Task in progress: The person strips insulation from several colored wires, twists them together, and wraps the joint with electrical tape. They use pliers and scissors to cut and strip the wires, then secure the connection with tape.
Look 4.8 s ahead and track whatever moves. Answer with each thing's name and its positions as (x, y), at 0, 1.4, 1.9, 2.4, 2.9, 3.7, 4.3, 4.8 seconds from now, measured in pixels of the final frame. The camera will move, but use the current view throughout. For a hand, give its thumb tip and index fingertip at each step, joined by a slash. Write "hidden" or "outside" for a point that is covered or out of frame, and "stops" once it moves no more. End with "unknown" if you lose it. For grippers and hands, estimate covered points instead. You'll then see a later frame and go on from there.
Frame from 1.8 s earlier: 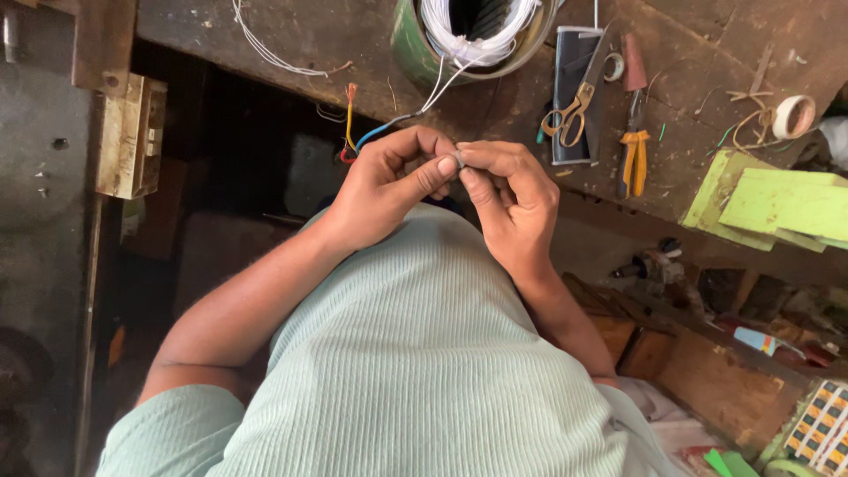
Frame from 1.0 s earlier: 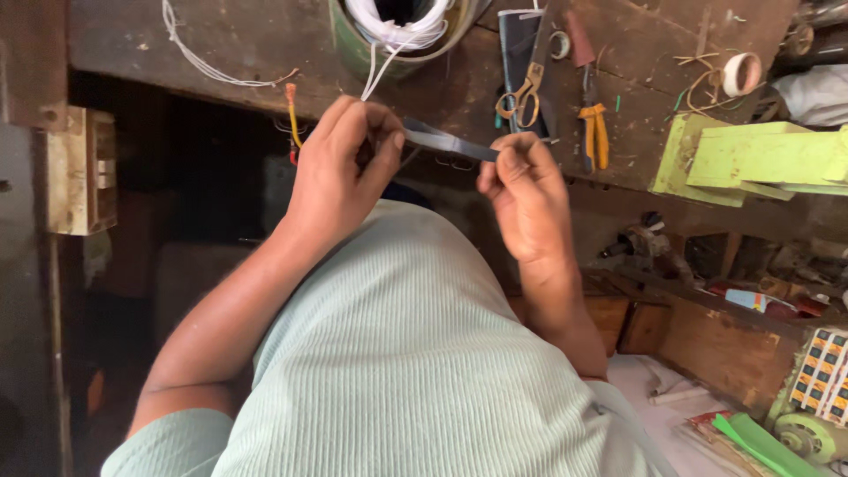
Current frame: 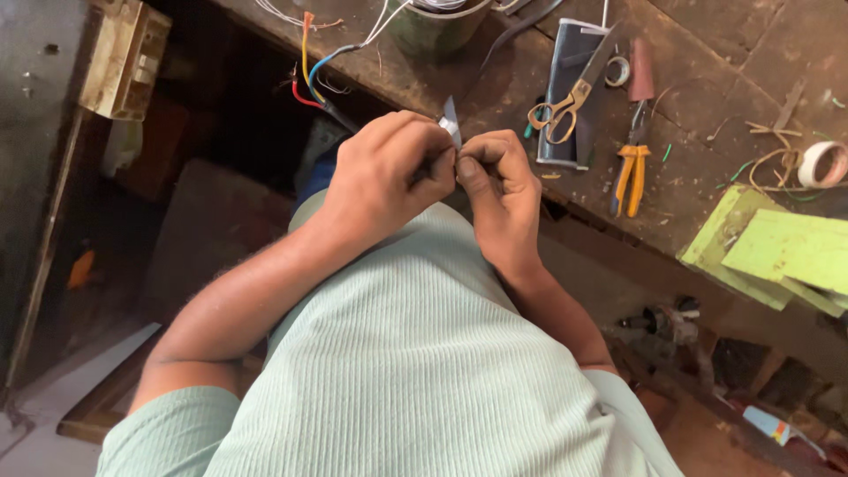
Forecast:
strip of black electrical tape: (452, 129) (435, 144) (404, 121) (405, 120) (393, 122) (404, 89) (371, 20) (388, 114)
black cable with red, yellow and blue wires: (315, 82) (363, 80) (371, 92) (372, 88) (366, 77) (368, 77) (349, 82) (367, 81)
left hand: (446, 154)/(440, 142) (395, 65)/(383, 40) (378, 103)/(376, 73) (382, 101)/(381, 83) (383, 88)/(380, 69) (397, 85)/(392, 64) (389, 95)/(381, 60) (388, 89)/(391, 72)
right hand: (466, 164)/(464, 165) (444, 135)/(440, 117) (400, 91)/(399, 86) (398, 96)/(401, 96) (402, 78)/(392, 77) (417, 51)/(398, 30) (380, 38)/(395, 29) (405, 81)/(395, 80)

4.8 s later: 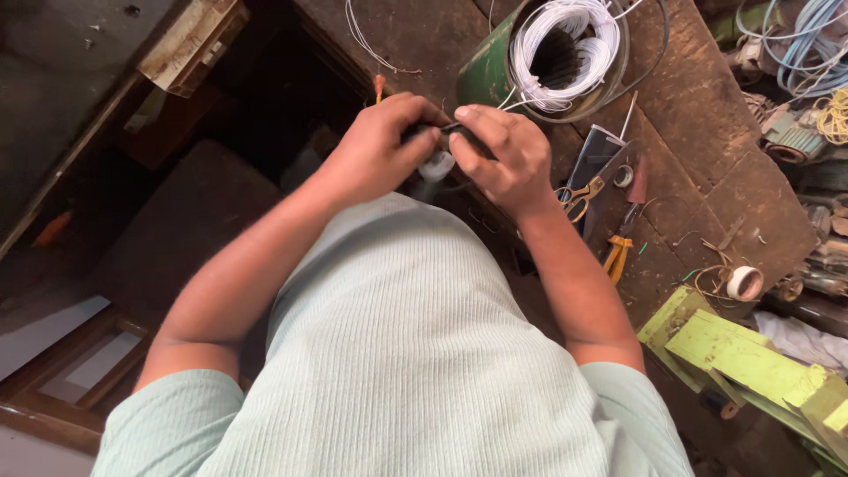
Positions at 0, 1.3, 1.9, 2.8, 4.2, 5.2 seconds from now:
strip of black electrical tape: (436, 162) (434, 94) (443, 105) (449, 111) (463, 158) (449, 161)
left hand: (436, 137)/(440, 123) (444, 140)/(446, 112) (438, 147)/(440, 125) (441, 151)/(439, 133) (449, 137)/(454, 136) (442, 136)/(454, 131)
right hand: (457, 137)/(454, 136) (456, 103)/(462, 95) (449, 100)/(458, 93) (468, 83)/(468, 72) (480, 139)/(468, 120) (467, 143)/(463, 140)

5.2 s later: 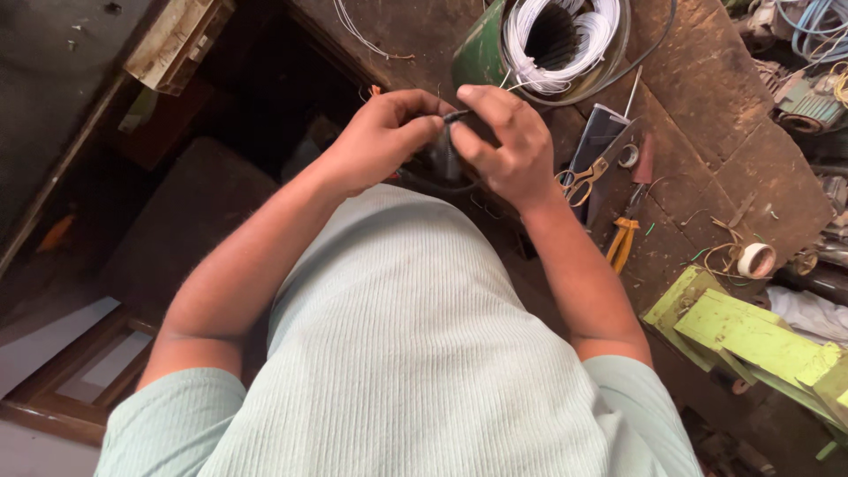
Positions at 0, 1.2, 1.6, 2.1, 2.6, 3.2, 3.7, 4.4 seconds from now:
strip of black electrical tape: (448, 148) (467, 158) (434, 59) (444, 143) (436, 74) (454, 92) (463, 124) (433, 66)
left hand: (440, 123)/(452, 116) (443, 119)/(441, 105) (444, 131)/(445, 93) (440, 119)/(440, 105) (448, 129)/(451, 102) (438, 133)/(438, 108) (451, 128)/(445, 108) (439, 129)/(444, 97)
right hand: (465, 129)/(460, 126) (450, 127)/(460, 130) (432, 62)/(456, 55) (456, 126)/(457, 124) (446, 69)/(453, 58) (460, 72)/(458, 60) (476, 81)/(477, 46) (433, 70)/(443, 59)

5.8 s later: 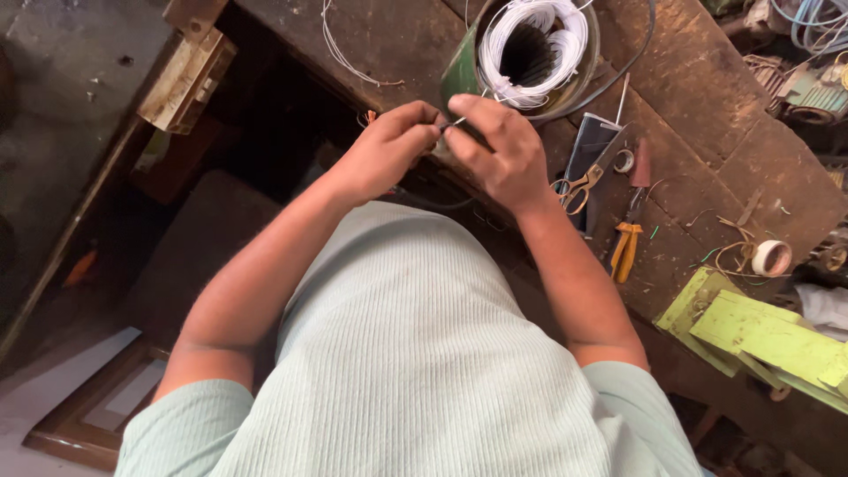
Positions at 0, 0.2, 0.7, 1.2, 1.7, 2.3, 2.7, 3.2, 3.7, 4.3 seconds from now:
strip of black electrical tape: (444, 138) (434, 161) (432, 82) (445, 158) (451, 143) (445, 104) (454, 130) (440, 109) (441, 114) (450, 111)
black cable with red, yellow and blue wires: (432, 133) (421, 132) (422, 136) (421, 135) (428, 130) (425, 122) (434, 129) (426, 117) (429, 117) (433, 112)
left hand: (435, 128)/(442, 127) (434, 139)/(433, 120) (444, 139)/(442, 116) (440, 135)/(437, 127) (424, 126)/(444, 127) (441, 136)/(439, 108) (446, 132)/(445, 130) (434, 137)/(432, 115) (435, 116)/(441, 114) (436, 120)/(437, 110)
right hand: (457, 139)/(456, 133) (443, 135)/(450, 126) (440, 73)/(455, 55) (443, 175)/(437, 176) (468, 160)/(480, 159) (453, 86)/(451, 87) (462, 125)/(459, 112) (448, 98)/(445, 95) (458, 128)/(454, 114) (465, 119)/(463, 112)

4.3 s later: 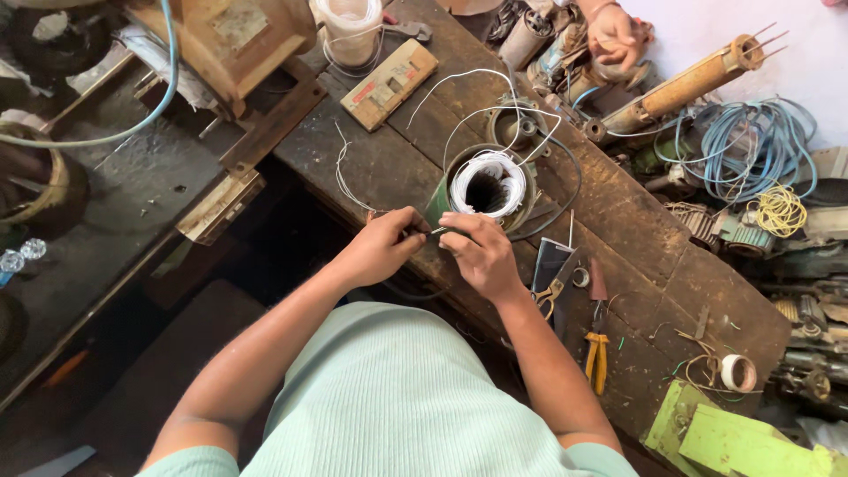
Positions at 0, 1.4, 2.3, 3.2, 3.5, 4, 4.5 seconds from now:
left hand: (421, 241)/(422, 234) (418, 248)/(419, 237) (423, 243)/(423, 234) (425, 243)/(429, 233) (425, 252)/(427, 231) (425, 231)/(425, 230) (417, 216)/(407, 221)
right hand: (444, 240)/(443, 234) (437, 232)/(443, 227) (442, 237)/(445, 236) (442, 238)/(445, 233) (437, 225)/(439, 218) (430, 254)/(428, 237) (422, 229)/(411, 235)

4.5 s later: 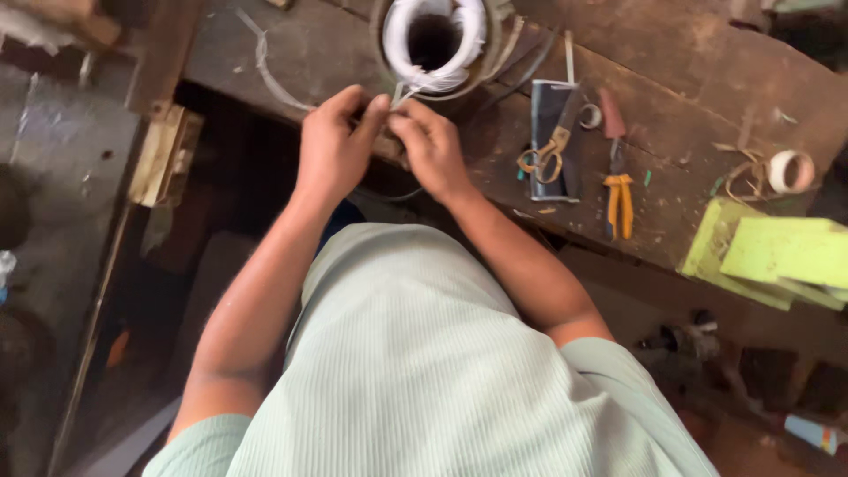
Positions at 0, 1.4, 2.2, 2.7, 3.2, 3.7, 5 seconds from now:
small roll of black tape: (590, 117) (434, 169) (395, 185) (398, 186) (383, 160) (368, 167) (398, 175)
black cable with red, yellow and blue wires: (379, 122) (349, 148) (379, 160) (383, 158) (392, 159) (383, 159) (387, 154)
left hand: (382, 101)/(375, 110) (365, 175)/(365, 161) (392, 193)/(388, 182) (384, 181)/(375, 171) (389, 171)/(391, 141) (389, 170)/(389, 152) (387, 153)/(375, 153)
right hand: (396, 115)/(387, 125) (446, 179)/(434, 170) (417, 210)/(420, 194) (424, 202)/(429, 197) (407, 171)/(405, 169) (419, 201)/(406, 163) (413, 167)/(423, 156)

